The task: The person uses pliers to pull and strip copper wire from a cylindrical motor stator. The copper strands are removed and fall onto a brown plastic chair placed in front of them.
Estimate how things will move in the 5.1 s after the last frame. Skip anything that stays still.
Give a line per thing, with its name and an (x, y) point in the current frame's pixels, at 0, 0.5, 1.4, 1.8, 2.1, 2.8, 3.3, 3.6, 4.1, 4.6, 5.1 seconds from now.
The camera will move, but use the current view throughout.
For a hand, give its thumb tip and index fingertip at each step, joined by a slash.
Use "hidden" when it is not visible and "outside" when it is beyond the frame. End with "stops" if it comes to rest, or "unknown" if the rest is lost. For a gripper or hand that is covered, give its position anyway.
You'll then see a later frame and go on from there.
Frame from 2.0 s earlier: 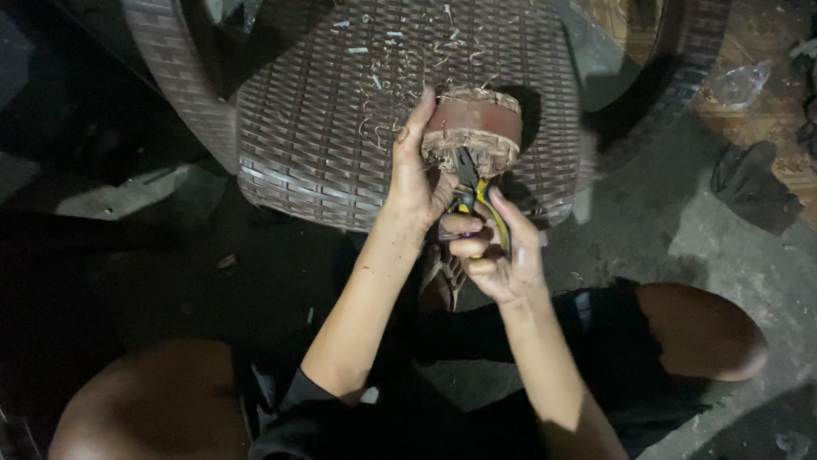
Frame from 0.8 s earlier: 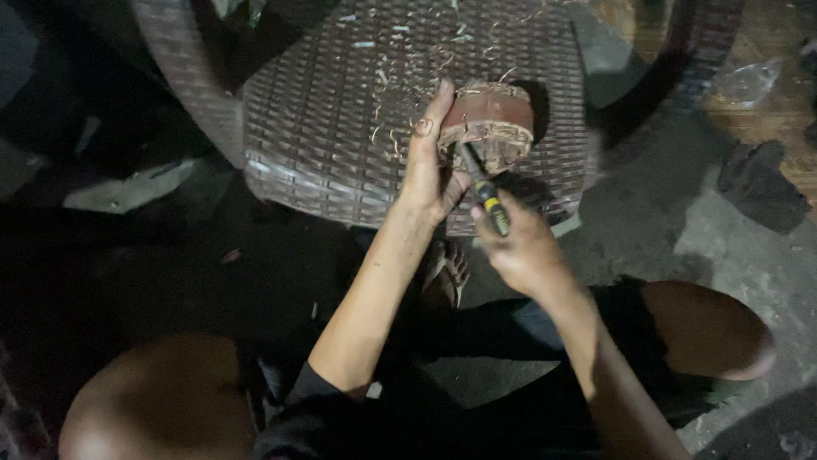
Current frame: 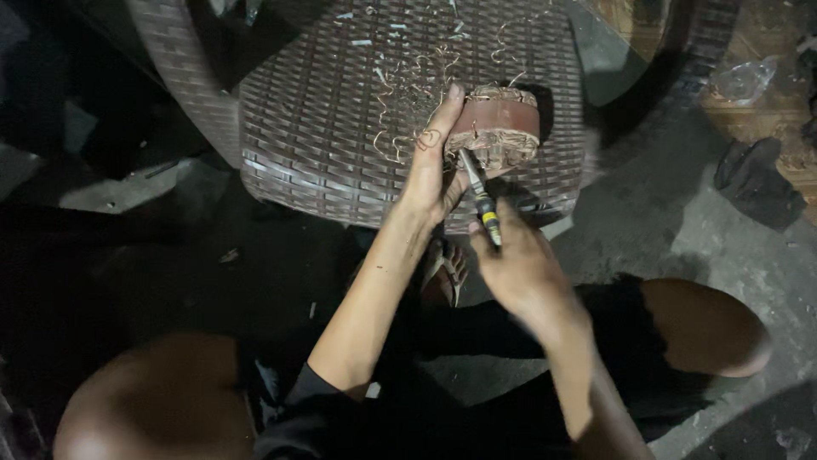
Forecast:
reddish-brown cylindrical motor stator: (493, 129) (485, 123) (481, 124) (480, 123) (476, 124) (485, 122) (479, 121) (469, 119) (501, 114) (488, 126) (474, 121)
yellow and black needle-nose pliers: (483, 201) (473, 196) (488, 205) (481, 203) (483, 207) (489, 211) (478, 217) (473, 216) (496, 208) (508, 212) (498, 211)
left hand: (450, 93)/(490, 102) (441, 86)/(487, 94) (429, 87)/(489, 98) (427, 86)/(483, 95) (421, 85)/(483, 96) (433, 77)/(495, 95) (422, 82)/(494, 95) (402, 91)/(482, 92) (432, 89)/(490, 117) (446, 96)/(475, 101) (422, 100)/(471, 99)
right hand: (473, 227)/(505, 198) (463, 221)/(479, 231) (479, 239)/(523, 192) (469, 236)/(469, 227) (504, 236)/(476, 241) (493, 249)/(517, 206) (502, 245)/(479, 249) (465, 263)/(459, 243) (494, 241)/(510, 201) (518, 253)/(531, 200) (494, 250)/(490, 220)

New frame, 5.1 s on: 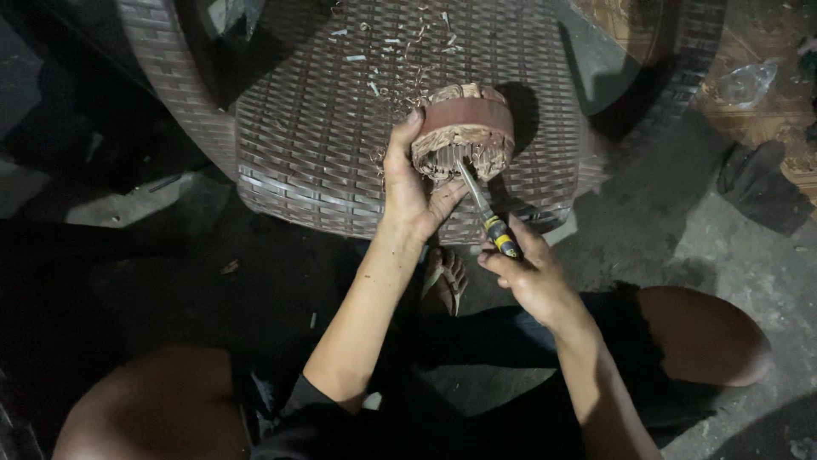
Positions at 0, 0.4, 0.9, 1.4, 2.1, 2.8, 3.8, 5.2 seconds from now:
yellow and black needle-nose pliers: (492, 221) (494, 215) (485, 206) (483, 202) (481, 196) (487, 194) (487, 188) (485, 183)
left hand: (410, 114)/(461, 111) (409, 113)/(457, 108) (432, 107)/(467, 111) (416, 104)/(464, 105) (424, 103)/(470, 107) (427, 112)/(463, 112) (432, 114)/(463, 114) (410, 100)/(463, 103)
right hand: (488, 260)/(485, 229) (490, 247)/(503, 207) (493, 245)/(514, 195) (495, 233)/(478, 232) (482, 238)/(488, 182) (487, 230)/(494, 214) (483, 217)/(513, 185) (506, 209)/(482, 208)

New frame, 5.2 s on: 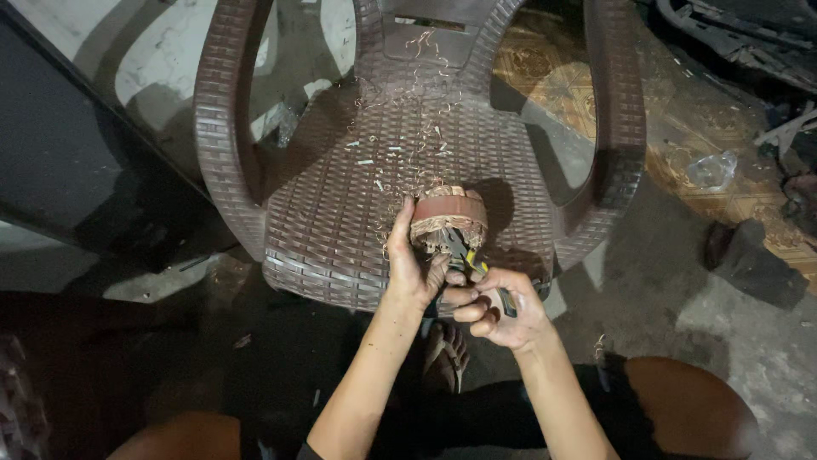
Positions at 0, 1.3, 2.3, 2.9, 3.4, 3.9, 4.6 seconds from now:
reddish-brown cylindrical motor stator: (449, 220) (467, 221) (467, 219) (448, 214) (459, 223) (456, 221) (451, 220)
yellow and black needle-nose pliers: (466, 262) (477, 266) (468, 261) (467, 263) (471, 270) (466, 273) (471, 279)
left hand: (405, 199)/(448, 200) (434, 204)/(465, 206) (435, 204)/(463, 203) (405, 196)/(448, 198) (421, 201)/(459, 205) (416, 199)/(454, 199) (409, 198)/(454, 200)
right hand: (484, 283)/(464, 282) (474, 290)/(505, 266) (468, 293)/(492, 265) (461, 286)/(462, 290) (472, 298)/(471, 295) (465, 301)/(476, 279) (462, 308)/(491, 266)

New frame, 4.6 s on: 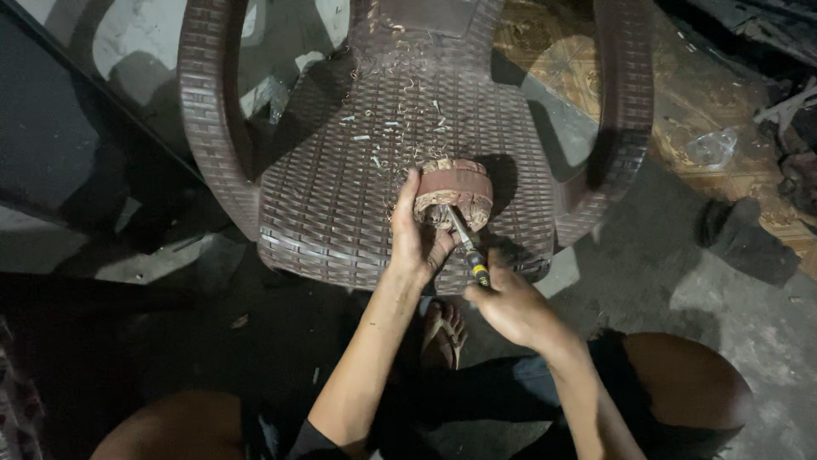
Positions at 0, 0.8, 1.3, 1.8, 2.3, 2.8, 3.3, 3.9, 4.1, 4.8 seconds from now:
yellow and black needle-nose pliers: (472, 256) (471, 249) (459, 252) (458, 258) (462, 264) (461, 271) (457, 266) (452, 260) (453, 256) (446, 263)
left hand: (411, 170)/(457, 173) (408, 174)/(451, 177) (396, 173)/(446, 172) (399, 174)/(450, 172) (392, 174)/(446, 170) (398, 175)/(450, 170) (404, 176)/(457, 171) (400, 173)/(452, 168) stops
right hand: (463, 284)/(492, 242) (476, 287)/(474, 256) (463, 277)/(444, 274) (463, 292)/(490, 249) (463, 289)/(455, 303) (458, 301)/(491, 263) (449, 297)/(465, 266) (443, 287)/(446, 278) (470, 273)/(451, 277) (436, 288)/(465, 258)

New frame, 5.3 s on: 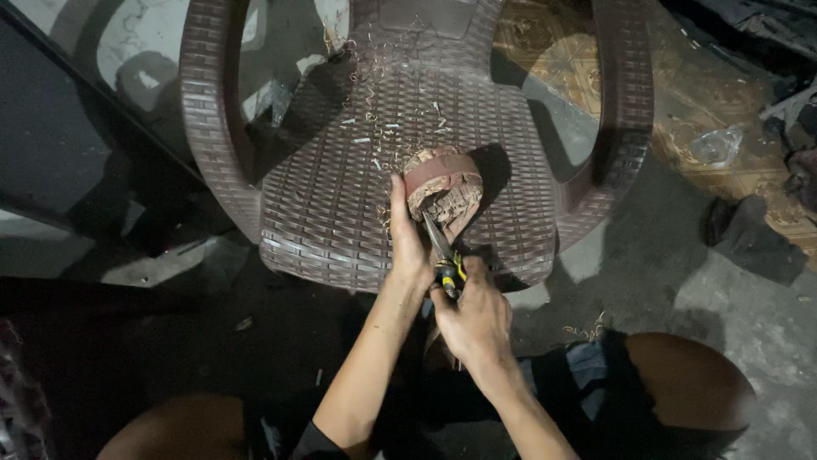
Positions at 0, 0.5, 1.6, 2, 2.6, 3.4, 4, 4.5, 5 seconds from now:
yellow and black needle-nose pliers: (447, 264) (449, 258) (445, 260) (446, 258) (449, 260) (451, 260) (453, 257) (456, 250) (459, 259)
left hand: (390, 177)/(445, 168) (392, 177)/(438, 165) (390, 179)/(437, 165) (390, 183)/(434, 169) (390, 182)/(455, 178) (389, 182)/(453, 175) (397, 184)/(450, 170) (391, 182)/(465, 187) (388, 183)/(456, 174)
right hand: (435, 292)/(463, 265) (437, 277)/(437, 278) (440, 280)/(466, 251) (442, 282)/(469, 259) (437, 280)/(451, 290) (446, 285)/(479, 251) (448, 278)/(484, 245) (461, 267)/(458, 277) (460, 275)/(447, 284)

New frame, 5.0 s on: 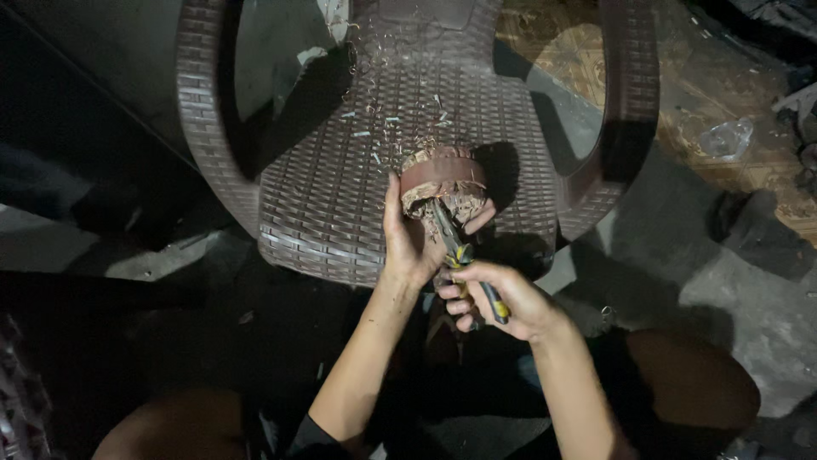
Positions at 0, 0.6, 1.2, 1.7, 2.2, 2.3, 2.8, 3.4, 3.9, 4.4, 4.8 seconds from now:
yellow and black needle-nose pliers: (457, 254) (453, 246) (455, 248) (453, 244) stops
left hand: (385, 178)/(455, 168) (393, 178)/(444, 165) (391, 180)/(453, 169) (396, 178)/(446, 161) (388, 178)/(462, 178) (387, 184)/(439, 175) (398, 183)/(451, 169) (400, 189)/(448, 182) (398, 185)/(459, 179) (393, 189)/(448, 186) (398, 182)/(448, 171)
right hand: (458, 271)/(446, 279) (445, 261)/(446, 257) (458, 263)/(449, 270) (441, 265)/(440, 269) (469, 239)/(459, 256) (460, 251)/(445, 262) (446, 261)/(450, 265) (458, 254)/(446, 264) (443, 258)/(446, 260) (463, 251)/(448, 259) (444, 255)/(455, 246)

